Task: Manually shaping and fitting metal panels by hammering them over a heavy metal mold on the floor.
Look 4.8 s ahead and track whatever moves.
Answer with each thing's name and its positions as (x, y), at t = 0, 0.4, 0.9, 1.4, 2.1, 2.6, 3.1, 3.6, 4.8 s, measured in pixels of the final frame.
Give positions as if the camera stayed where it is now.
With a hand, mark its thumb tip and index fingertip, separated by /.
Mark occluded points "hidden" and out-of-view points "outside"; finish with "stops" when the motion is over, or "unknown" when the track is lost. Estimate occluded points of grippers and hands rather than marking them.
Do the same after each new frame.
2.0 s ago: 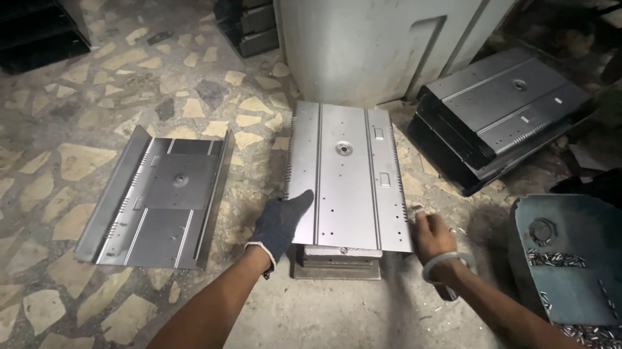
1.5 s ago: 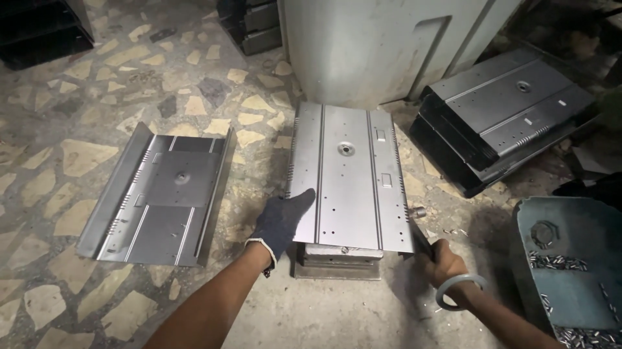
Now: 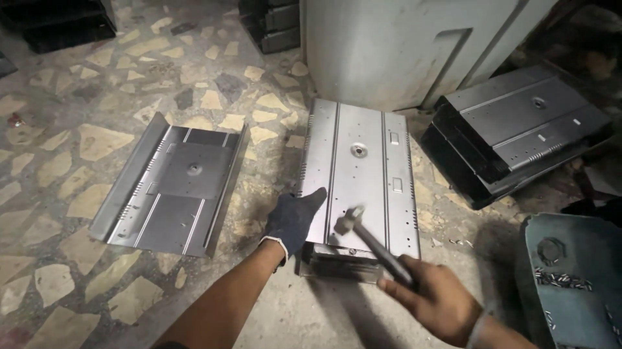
ball-peen hammer with dark handle: (381, 252) (386, 254) (419, 230) (442, 221) (382, 245) (382, 209) (378, 207) (382, 210) (384, 201)
left hand: (324, 201)/(320, 195) (329, 188)/(313, 199) (327, 188)/(311, 200) (323, 189)/(310, 197) (324, 185)/(310, 199) (323, 189)/(313, 209) (312, 204)/(315, 193) (315, 186)/(305, 199) (319, 184)/(299, 195)
right hand: (381, 281)/(395, 284) (397, 274)/(398, 268) (401, 265)/(411, 245) (408, 256)/(413, 261) (381, 273)/(400, 280) (381, 236)/(395, 247) (376, 234)/(393, 239) (380, 236)/(395, 242) (382, 228)/(398, 233)

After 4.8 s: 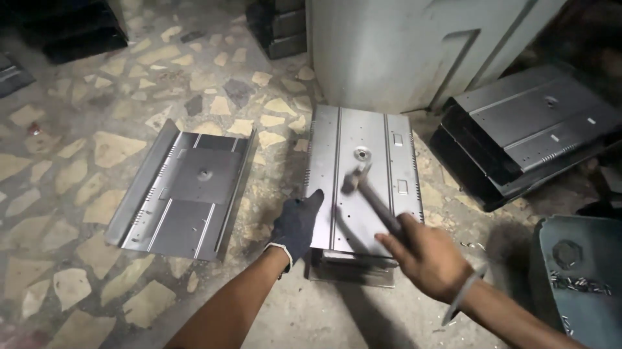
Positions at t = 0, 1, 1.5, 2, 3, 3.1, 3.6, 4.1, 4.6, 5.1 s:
silver sheet metal panel: (363, 178) (361, 185) (360, 182) (361, 178) (379, 145) (380, 147) (361, 176) (360, 182) stops
ball-peen hammer with dark handle: (383, 213) (449, 266) (454, 278) stops
left hand: (321, 193)/(301, 204) (314, 198)/(318, 205) (320, 191)/(322, 213) (312, 188)/(320, 203) (305, 130)/(313, 131) (305, 132)/(314, 134) (306, 190)/(319, 193) (316, 182)/(305, 195) (315, 213)/(320, 203) (323, 200)/(319, 228)
right hand: (383, 238)/(398, 243) (451, 278)/(455, 261) unknown

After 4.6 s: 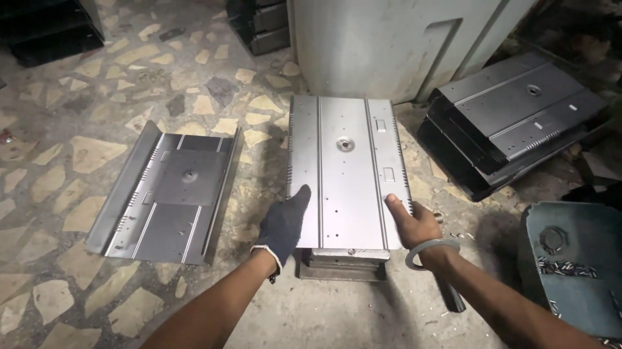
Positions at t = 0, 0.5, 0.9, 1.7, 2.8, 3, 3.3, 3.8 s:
ball-peen hammer with dark handle: (437, 264) (437, 264) (437, 264) (439, 257) (426, 193) (389, 235) (455, 226) (439, 256)
left hand: (302, 204)/(307, 194) (308, 190)/(307, 218) (309, 190)/(307, 217) (308, 190)/(303, 212) (308, 188)/(304, 205) (300, 203)/(304, 193) (303, 188)/(301, 197) (348, 219)/(352, 201)
right hand: (389, 197)/(416, 208) (390, 199)/(413, 211) (391, 199)/(411, 212) (434, 265)/(451, 262) (414, 241)/(414, 234) (394, 265)/(406, 263) (447, 244)/(464, 250) (432, 274)/(442, 256)

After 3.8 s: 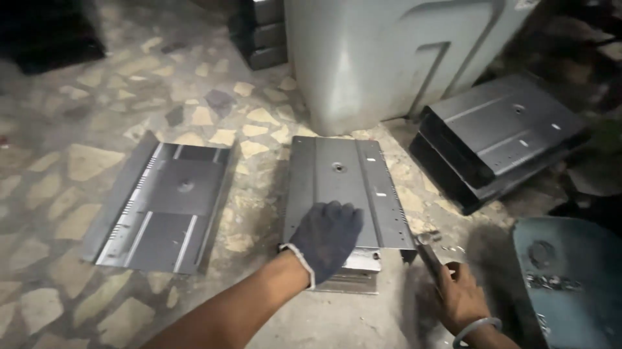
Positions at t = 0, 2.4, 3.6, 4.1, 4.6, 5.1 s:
silver sheet metal panel: (343, 189) (163, 200) stops
ball-peen hammer with dark handle: (437, 273) (453, 284) stops
left hand: (347, 236)/(351, 217) (285, 262)/(283, 238) (291, 265)/(293, 259) (291, 266)/(293, 260) (294, 270)/(294, 263) (297, 271)/(295, 264)
right hand: (431, 291)/(441, 273) (618, 345)/outside (387, 258)/(387, 253) (390, 264)/(389, 264) (404, 237)/(402, 234) (384, 223)/(383, 219)

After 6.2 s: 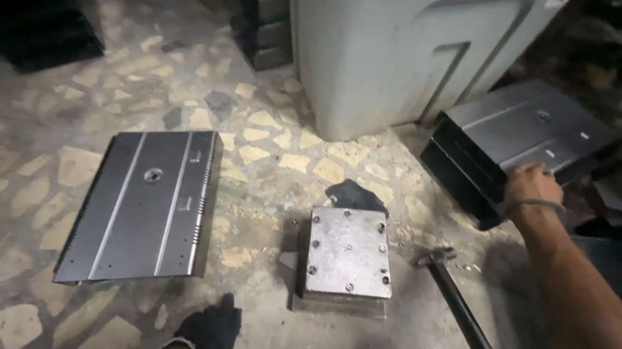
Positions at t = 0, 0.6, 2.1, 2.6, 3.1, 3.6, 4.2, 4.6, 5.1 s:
silver sheet metal panel: (530, 131) hidden (353, 213) (347, 199) (351, 206) (350, 208) stops
left hand: (228, 329)/(235, 313) (245, 272)/(234, 251) (305, 237)/(306, 256) (282, 226)/(295, 212) (297, 222)/(298, 220) (299, 216)/(292, 239) (291, 227)/(294, 219) (283, 229)/(296, 214) (297, 221)/(295, 222)

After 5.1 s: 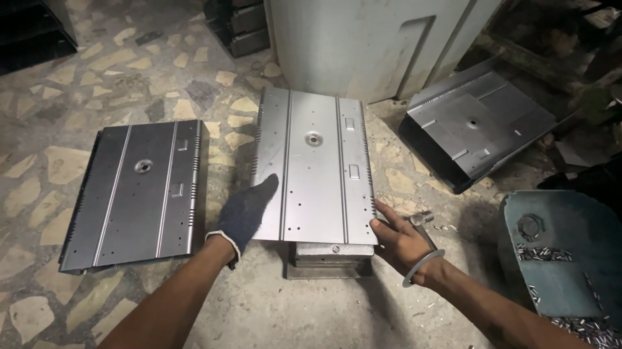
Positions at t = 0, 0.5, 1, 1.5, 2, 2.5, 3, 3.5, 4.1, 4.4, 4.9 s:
ball-peen hammer with dark handle: (433, 256) (433, 256) (433, 256) (439, 254) (409, 254) (410, 262) (534, 216) (397, 215) (402, 196) (391, 207) (392, 207)
left hand: (273, 183)/(273, 187) (272, 186)/(273, 187) (269, 192)/(272, 189) (273, 190)/(274, 191) (266, 196)/(273, 188) (266, 194)/(272, 186) (271, 183)/(268, 197) (267, 193)/(271, 192) (269, 187)/(271, 197) (271, 185)/(270, 202) (269, 189)/(272, 190)
right hand: (373, 221)/(373, 204) (374, 221)/(373, 205) (377, 221)/(377, 207) (428, 261)/(445, 254) (399, 261)/(415, 265) (420, 274)/(423, 264) (444, 265)/(452, 258) (385, 238)/(406, 250) (382, 207)/(384, 207) (369, 215)/(372, 209) (370, 214)/(375, 209)

